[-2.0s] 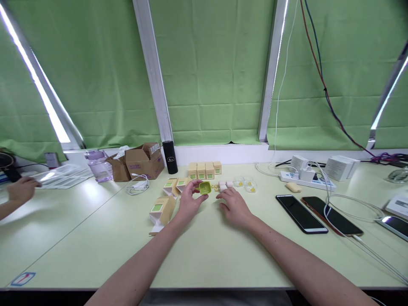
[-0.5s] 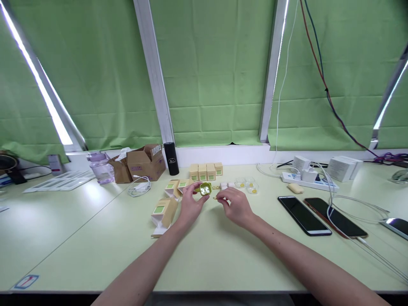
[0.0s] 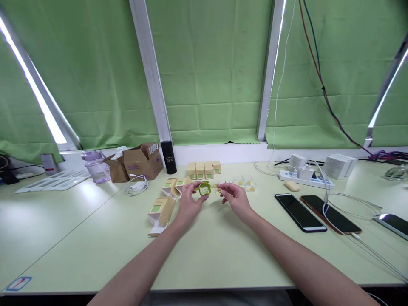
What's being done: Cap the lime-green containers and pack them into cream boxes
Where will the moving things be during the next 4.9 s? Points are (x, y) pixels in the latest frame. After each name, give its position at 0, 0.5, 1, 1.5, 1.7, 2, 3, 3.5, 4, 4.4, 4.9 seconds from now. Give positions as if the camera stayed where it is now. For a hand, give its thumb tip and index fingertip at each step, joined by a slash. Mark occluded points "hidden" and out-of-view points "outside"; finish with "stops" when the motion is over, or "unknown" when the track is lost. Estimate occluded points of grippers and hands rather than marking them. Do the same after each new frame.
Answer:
lime-green container: (205, 189) (208, 191) (209, 192) (209, 193) (210, 193) (211, 193) (213, 197) stops
small gold loop fitting: (217, 187) (222, 189) (220, 189) (220, 191) (220, 191) (217, 193) (216, 197) hidden hidden hidden hidden
left hand: (205, 195)/(202, 184) (208, 198)/(206, 186) (209, 199)/(207, 187) (210, 200)/(208, 186) (210, 200)/(209, 187) (210, 199)/(211, 186) (214, 203)/(216, 189) stops
right hand: (220, 192)/(219, 188) (223, 187)/(225, 193) (222, 189)/(224, 190) (219, 193)/(222, 191) (219, 194)/(221, 188) (221, 195)/(218, 194) (222, 196)/(217, 196) (222, 196)/(217, 198) stops

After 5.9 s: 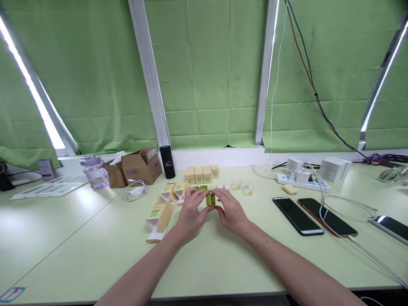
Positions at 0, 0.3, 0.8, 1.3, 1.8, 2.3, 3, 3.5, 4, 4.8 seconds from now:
left hand: (212, 206)/(212, 192) (208, 202)/(208, 194) (208, 199)/(208, 201) (210, 200)/(208, 203) (210, 202)/(208, 205) (210, 202)/(208, 205) (210, 201)/(208, 205) (210, 201)/(207, 204) stops

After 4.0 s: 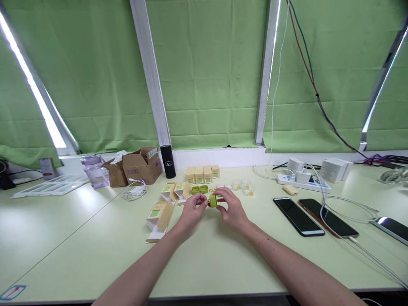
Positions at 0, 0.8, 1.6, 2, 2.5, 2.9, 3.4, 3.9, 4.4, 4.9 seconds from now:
lime-green container: (213, 201) (214, 199) (216, 197) (214, 198) (213, 197) (212, 198) (213, 197) (212, 197) (213, 197) (215, 192)
left hand: (210, 201)/(207, 204) (209, 200)/(206, 202) (209, 206)/(210, 191) (210, 204)/(212, 191) (209, 203)/(212, 192) (209, 203)/(212, 192) (209, 203)/(212, 191) stops
right hand: (221, 207)/(212, 196) (220, 207)/(213, 194) (221, 205)/(214, 190) (219, 204)/(214, 196) (218, 204)/(211, 199) (218, 204)/(210, 200) (219, 203)/(210, 200) (218, 203)/(210, 201) (218, 203)/(210, 198) (220, 197)/(216, 195)

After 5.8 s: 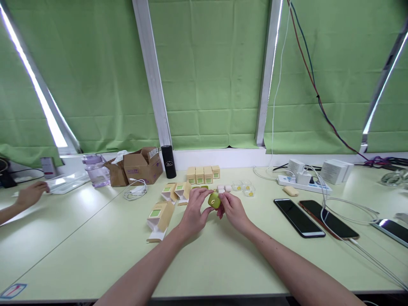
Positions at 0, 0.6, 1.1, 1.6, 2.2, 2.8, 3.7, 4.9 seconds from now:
lime-green container: (214, 201) (214, 204) (211, 199) (209, 198) (206, 196) (205, 194) (204, 194) (207, 197)
small gold loop fitting: (212, 202) (211, 203) (207, 199) hidden hidden hidden hidden (202, 198)
left hand: (211, 206)/(214, 193) (211, 209)/(217, 196) (209, 207)/(212, 194) (208, 204)/(208, 192) (207, 204)/(203, 192) (206, 202)/(201, 190) (207, 202)/(202, 189) (207, 205)/(207, 192)
right hand: (219, 193)/(218, 204) (218, 194)/(217, 205) (221, 195)/(220, 200) (228, 201)/(224, 194) (225, 196)/(222, 191) (222, 191)/(223, 189) (223, 192)/(224, 187) (213, 197)/(216, 193)

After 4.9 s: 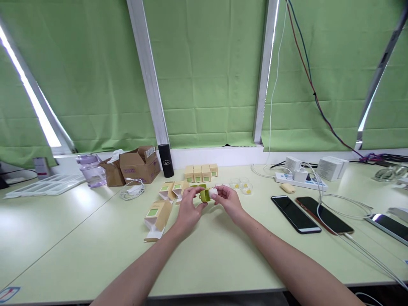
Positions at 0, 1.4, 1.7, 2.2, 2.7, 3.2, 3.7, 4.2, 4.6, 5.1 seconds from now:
left hand: (204, 203)/(204, 190) (206, 204)/(207, 193) (207, 204)/(207, 192) (208, 200)/(209, 186) (208, 201)/(209, 184) (207, 199)/(205, 184) (205, 194)/(208, 186) (207, 195)/(210, 189) (206, 194)/(209, 188) (210, 199)/(210, 188)
right hand: (211, 195)/(213, 191) (209, 198)/(209, 191) (209, 196)/(208, 190) (210, 193)/(210, 190) (211, 192)/(212, 191) (208, 194)/(212, 195) (208, 202)/(206, 191) (210, 202)/(204, 193) (210, 202)/(203, 194) (211, 203)/(205, 190)

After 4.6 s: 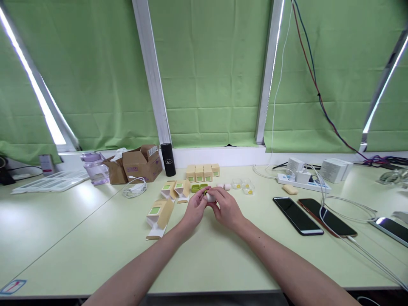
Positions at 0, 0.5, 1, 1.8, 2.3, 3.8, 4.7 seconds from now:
left hand: (208, 194)/(211, 187) (212, 199)/(212, 187) (213, 197)/(212, 189) (212, 197)/(211, 189) (212, 197)/(212, 188) (204, 192)/(202, 186) (203, 202)/(210, 193)
right hand: (212, 201)/(205, 194) (213, 202)/(207, 189) (213, 202)/(207, 195) (213, 202)/(207, 196) (213, 201)/(207, 197) (213, 197)/(215, 188) (213, 193)/(215, 192)

